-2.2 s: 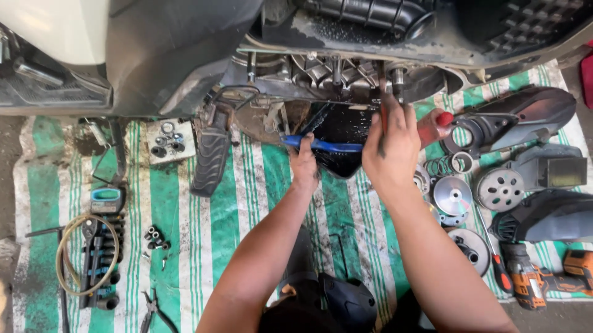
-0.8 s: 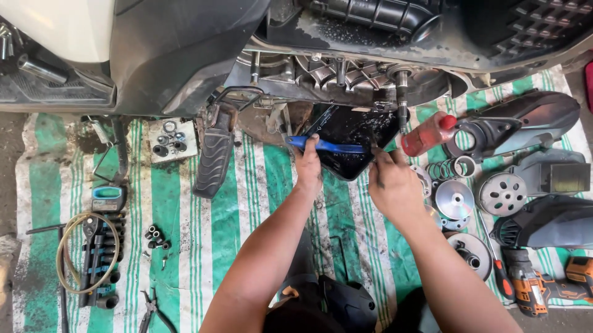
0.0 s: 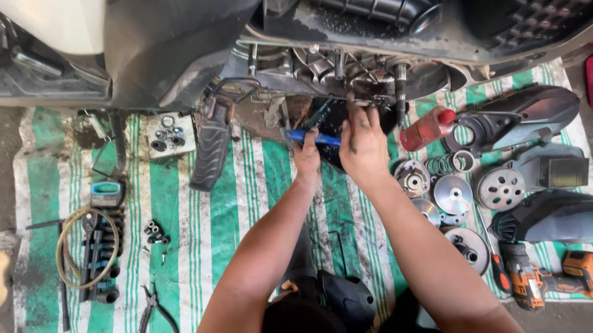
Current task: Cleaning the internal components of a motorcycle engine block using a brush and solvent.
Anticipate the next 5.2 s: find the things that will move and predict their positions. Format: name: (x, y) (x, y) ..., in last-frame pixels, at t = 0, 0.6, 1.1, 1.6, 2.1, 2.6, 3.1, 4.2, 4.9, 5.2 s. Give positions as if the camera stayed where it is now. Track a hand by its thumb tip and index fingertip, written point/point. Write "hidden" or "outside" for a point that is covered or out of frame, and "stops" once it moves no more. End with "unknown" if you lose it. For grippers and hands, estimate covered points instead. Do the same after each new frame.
orange-handled paintbrush: (351, 113) (371, 142) (351, 102) (341, 102) (339, 107) (368, 146) (377, 129) (389, 142) (411, 131) (393, 128)
black solvent tray: (338, 130) (345, 133) (345, 132) (345, 132) (347, 131) (344, 135) (344, 136) (349, 136) stops
right hand: (345, 123)/(349, 104) (363, 166)/(367, 148) (338, 130)/(346, 103) (329, 124)/(338, 105) (334, 123)/(337, 100) (362, 156)/(362, 136) (373, 141)/(368, 121) (386, 149)/(385, 138) (406, 131)/(407, 114) (393, 136)/(395, 120)

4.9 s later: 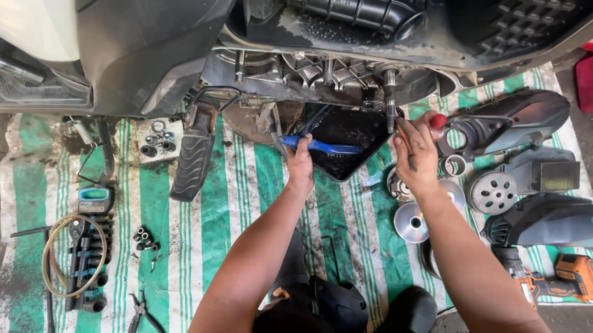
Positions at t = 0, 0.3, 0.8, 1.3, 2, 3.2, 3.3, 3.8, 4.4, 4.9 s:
orange-handled paintbrush: (402, 135) (384, 132) (401, 126) (386, 149) (423, 124) (413, 123) (420, 148) (420, 144) (403, 156) (347, 159)
right hand: (397, 136)/(398, 118) (384, 140)/(386, 124) (399, 130)/(405, 117) (384, 154)/(383, 149) (410, 140)/(419, 119) (413, 132)/(410, 116) (424, 154)/(415, 142) (421, 149)/(415, 137) (405, 160)/(399, 152) (343, 164)/(340, 143)

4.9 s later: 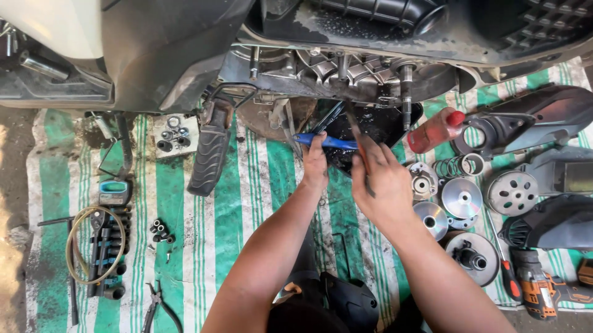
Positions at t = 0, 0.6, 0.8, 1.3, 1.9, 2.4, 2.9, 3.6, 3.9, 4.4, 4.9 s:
orange-handled paintbrush: (361, 153) (317, 88) (317, 89) (323, 112) (362, 151) (372, 150) (330, 104) (339, 105) (396, 145) (356, 104) (336, 112)
blue-handled brush: (332, 142) (328, 140) (328, 139) (308, 139) (330, 146) (331, 144) (306, 139) (308, 138) (334, 145) (327, 144) (319, 142)
black solvent tray: (357, 132) (361, 135) (362, 135) (364, 131) (354, 137) (355, 136) (365, 133) (369, 132) (359, 137) stops
left hand: (325, 129)/(316, 132) (326, 128)/(318, 129) (327, 127)/(320, 129) (329, 134)/(322, 135) (323, 133)/(313, 134) (324, 130)/(314, 132) (312, 123)/(321, 124) (330, 136)/(324, 136) (327, 131)/(318, 134) (320, 136)/(313, 140) (321, 128)/(314, 131)
right hand: (356, 158)/(354, 137) (311, 94)/(312, 92) (311, 92)/(312, 87) (321, 122)/(321, 110) (355, 163)/(356, 144) (366, 164)/(371, 143) (323, 120)/(329, 105) (329, 124)/(338, 102) (380, 163)/(389, 152) (346, 123)/(354, 95) (330, 136)/(333, 110)

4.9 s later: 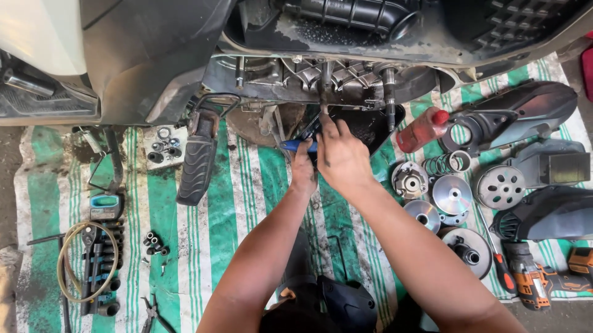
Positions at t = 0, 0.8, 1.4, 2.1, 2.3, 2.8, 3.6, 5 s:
orange-handled paintbrush: (324, 116) (311, 109) (366, 146) (345, 113) (340, 106) (340, 103) (372, 154) (392, 149)
blue-handled brush: (310, 146) (321, 147) (322, 148) (318, 148) (314, 148) (301, 143) (323, 148) (327, 145)
right hand: (319, 140)/(321, 114) (301, 125)/(314, 109) (361, 147)/(370, 142) (338, 130)/(344, 113) (332, 124)/(339, 108) (321, 124)/(341, 97) (368, 175)/(366, 162) (386, 150)/(379, 146)

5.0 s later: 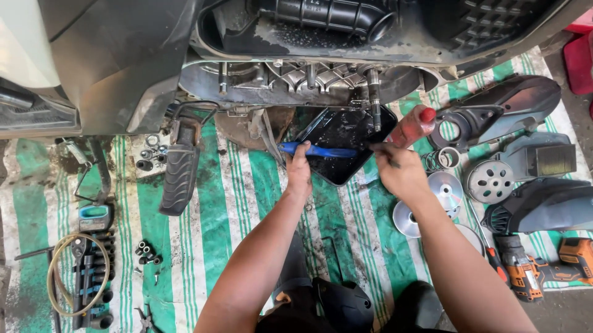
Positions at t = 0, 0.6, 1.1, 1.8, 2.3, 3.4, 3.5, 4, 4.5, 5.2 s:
orange-handled paintbrush: (383, 153) (398, 123) (410, 119) (408, 141) (412, 122) (404, 135) (396, 139) (374, 159) (256, 111) (229, 137)
blue-handled brush: (319, 151) (319, 151) (321, 152) (319, 153) (319, 153) (319, 152) (318, 152) (318, 153) (332, 154) (316, 153)
left hand: (310, 141)/(300, 143) (310, 139)/(300, 143) (311, 142)/(301, 144) (310, 143)/(300, 145) (311, 141)/(302, 143) (311, 141)/(301, 144) (311, 142)/(302, 145) (307, 145)/(299, 146) (295, 141)/(288, 143) (310, 141)/(303, 145)
right hand: (376, 155)/(370, 151) (399, 119)/(390, 112) (412, 118)/(400, 110) (411, 147)/(401, 140) (415, 133)/(407, 121) (408, 137)/(396, 127) (396, 136)/(384, 128) (371, 164)/(368, 155) (251, 126)/(249, 117) (220, 135)/(223, 134)

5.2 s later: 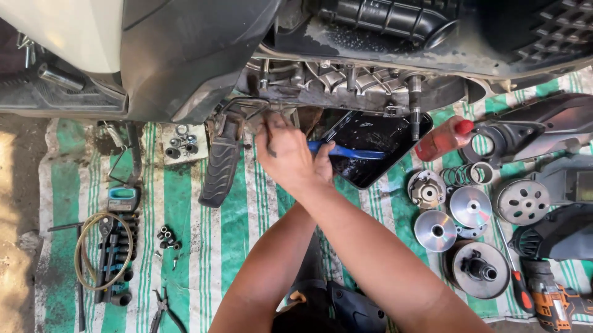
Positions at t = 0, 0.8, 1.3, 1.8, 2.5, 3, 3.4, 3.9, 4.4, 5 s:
orange-handled paintbrush: (268, 128) (316, 116) (320, 100) (334, 132) (398, 164) (374, 131) (376, 128) (431, 163) (442, 135) (435, 125)
blue-handled brush: (345, 152) (368, 155) (372, 153) (369, 155) (346, 153) (339, 153) (341, 151) (344, 153) (352, 152) (353, 155)
black solvent tray: (369, 145) (378, 142) (383, 140) (378, 142) (370, 146) (371, 143) (371, 142) (367, 148) (373, 148) (374, 151)
left hand: (340, 139)/(331, 143) (315, 135)/(314, 125) (320, 136)/(328, 134) (337, 150)/(338, 153) (339, 141)/(330, 143) (337, 140)/(330, 142) (337, 141)/(331, 143) (340, 142)/(331, 144) (345, 140)/(333, 143) (348, 141)/(335, 142)
right hand: (260, 125)/(261, 124) (323, 128)/(323, 116) (314, 111)/(317, 110) (332, 145)/(329, 137) (391, 170)/(392, 160) (364, 153)/(372, 130) (365, 142)/(375, 124) (432, 164)/(428, 149) (450, 130)/(437, 126) (448, 120)/(436, 118)

